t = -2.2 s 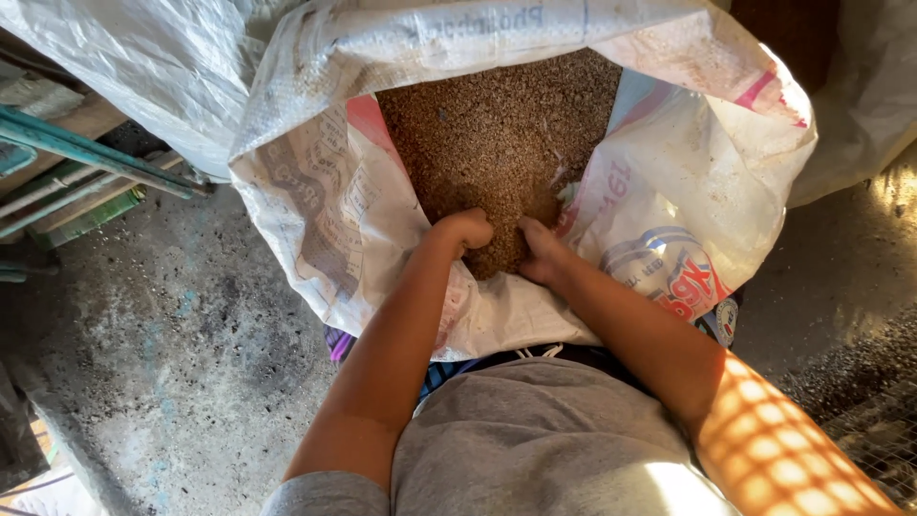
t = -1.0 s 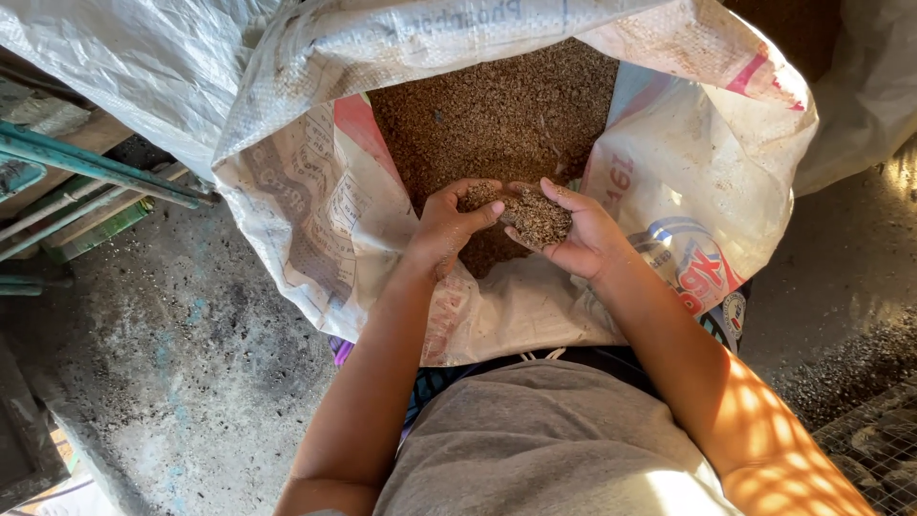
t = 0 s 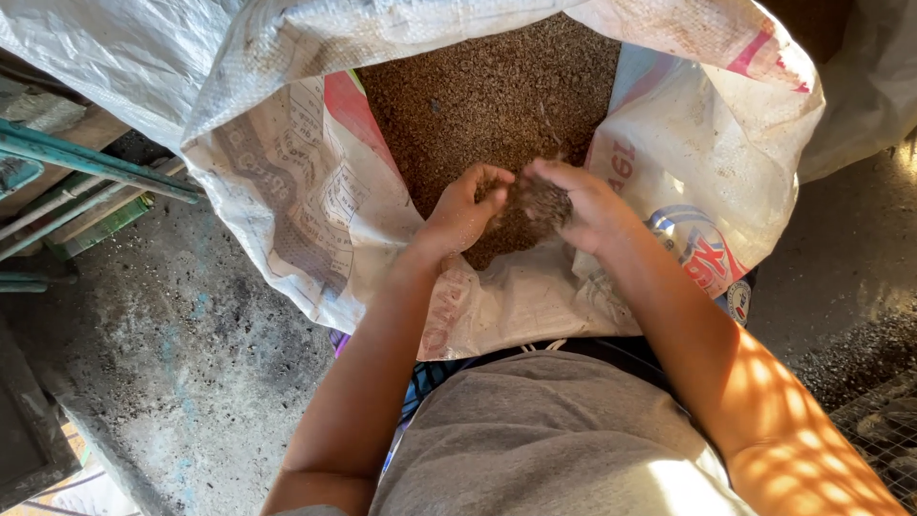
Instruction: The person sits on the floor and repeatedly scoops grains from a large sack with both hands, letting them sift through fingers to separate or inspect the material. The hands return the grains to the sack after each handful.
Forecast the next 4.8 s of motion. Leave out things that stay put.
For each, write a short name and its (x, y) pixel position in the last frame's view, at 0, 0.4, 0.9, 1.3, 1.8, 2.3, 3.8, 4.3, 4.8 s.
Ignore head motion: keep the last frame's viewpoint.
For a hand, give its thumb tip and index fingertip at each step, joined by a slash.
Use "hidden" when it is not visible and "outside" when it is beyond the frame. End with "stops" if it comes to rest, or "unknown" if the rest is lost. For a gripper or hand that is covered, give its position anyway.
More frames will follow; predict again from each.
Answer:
handful of brown grains: (527, 201) (525, 190) (521, 189) (520, 188) (515, 192) (518, 195) (499, 236) (525, 203) (512, 193)
left hand: (494, 192)/(507, 184) (501, 171)/(513, 188) (484, 171)/(502, 175) (480, 185)/(502, 179) (498, 185)/(493, 182) (492, 189)/(490, 201) (503, 245)/(480, 206) (512, 175)/(476, 169) (496, 178)/(486, 182)
right hand: (539, 151)/(532, 184) (558, 152)/(534, 180) (535, 169)/(523, 166) (539, 187)/(519, 172) (525, 170)/(527, 195) (529, 166)/(528, 202) (496, 239)/(483, 225) (563, 162)/(542, 186) (542, 197)/(524, 195)

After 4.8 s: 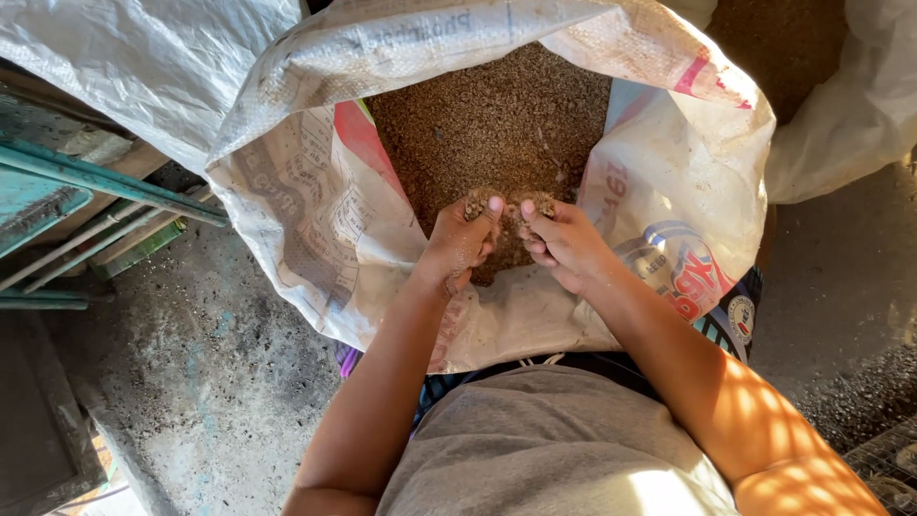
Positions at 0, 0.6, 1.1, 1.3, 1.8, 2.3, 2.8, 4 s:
handful of brown grains: (510, 211) (505, 210) (497, 206) (498, 203) (506, 202) (504, 201) (508, 202) (483, 217)
left hand: (494, 197)/(487, 201) (486, 193)/(490, 207) (479, 188)/(470, 199) (469, 179)/(486, 203) (473, 187)/(484, 178) (486, 183)/(495, 175) (468, 164)/(495, 170) (418, 177)/(494, 178)
right hand: (536, 214)/(521, 212) (530, 194)/(513, 216) (519, 202)/(508, 199) (536, 176)/(518, 217) (531, 181)/(519, 187) (520, 185)/(507, 184) (530, 161)/(503, 183) (490, 218)/(488, 173)

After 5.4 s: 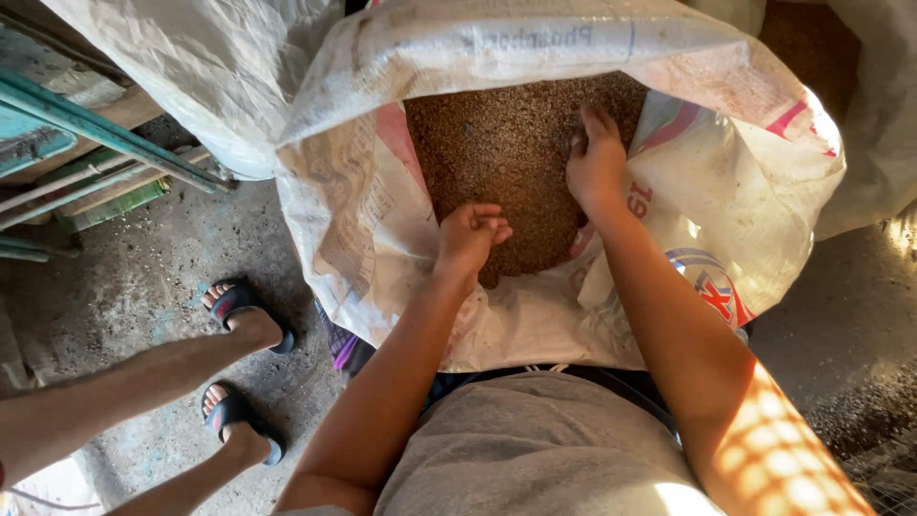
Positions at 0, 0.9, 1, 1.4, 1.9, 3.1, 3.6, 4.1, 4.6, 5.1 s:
handful of brown grains: (580, 143) (554, 196) (555, 193) (558, 197) (563, 213) (551, 199) (515, 224) (523, 237) (518, 252) (519, 252)
left hand: (491, 220)/(497, 209) (489, 204)/(492, 205) (474, 205)/(472, 205) (466, 205)/(469, 212) (471, 195)/(474, 219) (464, 194)/(468, 207) (455, 205)/(453, 193) (471, 257)/(454, 230) (487, 244)/(472, 242) (503, 218)/(483, 228)
right hand: (582, 137)/(587, 104) (543, 171)/(531, 167) (543, 182)/(530, 170) (554, 165)/(533, 176) (562, 165)/(537, 202) (537, 180)/(529, 194) (531, 234)/(520, 228) (579, 245)/(585, 238) (539, 250)/(552, 253) (528, 210)/(513, 220)

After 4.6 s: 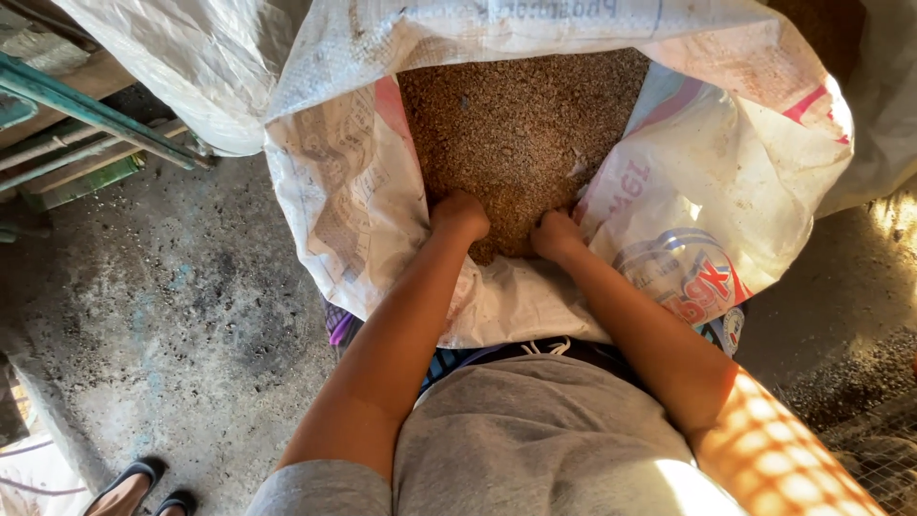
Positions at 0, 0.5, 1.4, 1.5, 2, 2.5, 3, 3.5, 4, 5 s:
handful of brown grains: (510, 229) (512, 228) (522, 174) (520, 173) (523, 163) (500, 203) (447, 209) (519, 198) (522, 181) (538, 239)
left hand: (478, 221)/(464, 219) (495, 193)/(475, 204) (529, 177)/(484, 155) (526, 157)/(485, 155) (513, 164)/(481, 152) (471, 166)/(423, 165) (413, 142)/(394, 172) (443, 151)/(397, 165) (433, 155)/(389, 168) (579, 105)/(557, 16)
right hand: (532, 227)/(545, 230) (523, 183)/(507, 194) (576, 115)/(551, 174) (571, 111)/(554, 181) (552, 142)/(531, 166) (526, 200)/(508, 188) (437, 235)/(437, 224) (504, 194)/(511, 190) (507, 173)/(494, 169) (515, 185)/(517, 185)

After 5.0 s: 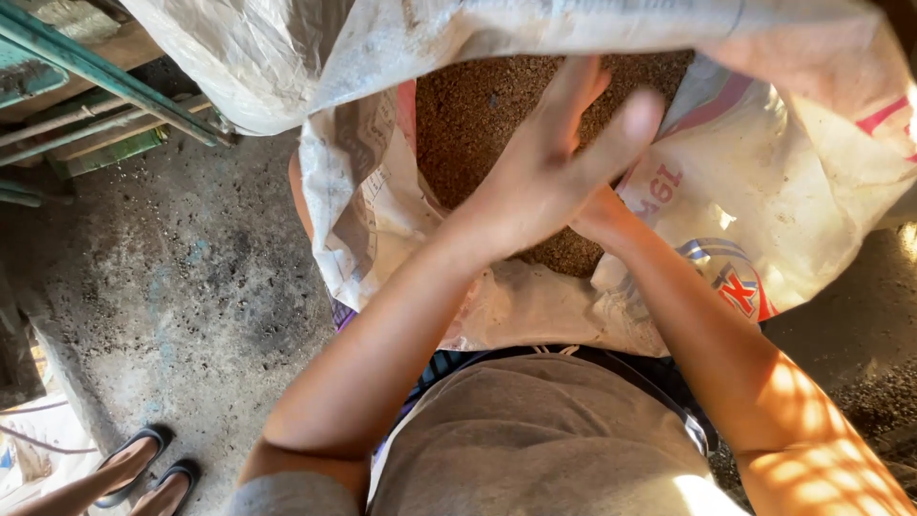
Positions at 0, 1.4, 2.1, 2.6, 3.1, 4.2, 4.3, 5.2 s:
large white printed woven sack: (595, 163) (592, 144) stops
handful of brown grains: (562, 241) (539, 220) (567, 162) (562, 165) (548, 165) (514, 179) (515, 178) (548, 180)
left hand: (637, 114)/(610, 17) (508, 187)/(477, 205) (563, 163)/(525, 145) (549, 182)/(522, 135) (527, 173)/(513, 138) (534, 182)/(530, 178) (534, 177)/(533, 179) (525, 173)/(525, 178)
right hand: (543, 185)/(544, 184) (565, 206)/(589, 208) (574, 175)/(572, 168) (570, 165)/(589, 144) (565, 166)/(553, 160) (536, 205)/(526, 200) (552, 199)/(538, 189) (575, 164)/(563, 168)

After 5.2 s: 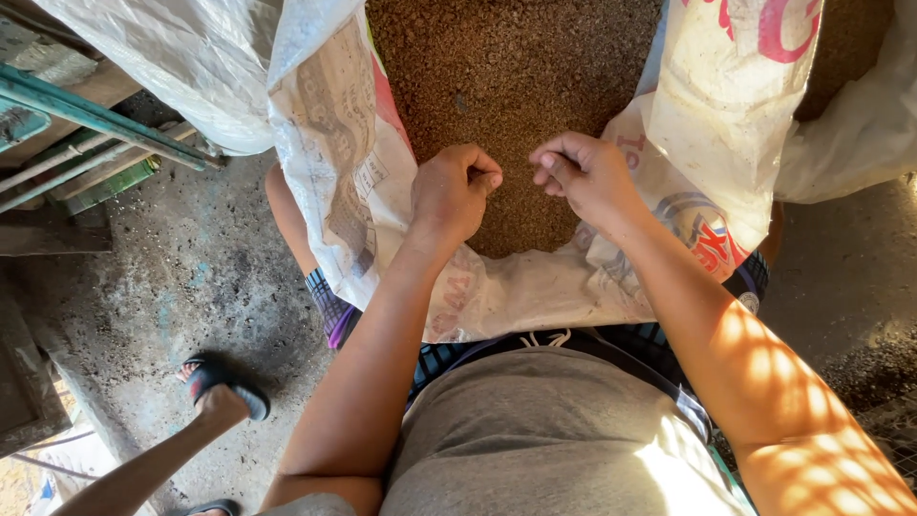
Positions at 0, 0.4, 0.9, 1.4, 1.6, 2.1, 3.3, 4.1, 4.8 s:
large white printed woven sack: (536, 140) (536, 140) (536, 140) (536, 140) (536, 140) (542, 147) (527, 143) (548, 126) (551, 130)
handful of brown grains: (513, 175) (528, 181) (533, 192) (526, 185) (522, 184) (489, 214) (500, 190) (469, 209) (524, 199)
left hand: (496, 168)/(496, 174) (514, 195)/(505, 200) (514, 190)/(507, 200) (502, 179)/(497, 186) (494, 176)/(488, 188) (460, 191)/(456, 207) (441, 194)/(434, 185) (438, 200)/(434, 195) (445, 202)/(436, 197)
right hand: (543, 154)/(533, 159) (541, 157)/(536, 184) (547, 175)/(543, 185) (546, 172)/(535, 187) (550, 156)/(543, 193) (487, 208)/(485, 211) (480, 176)/(478, 196) (470, 236)/(454, 225) (516, 200)/(503, 199)

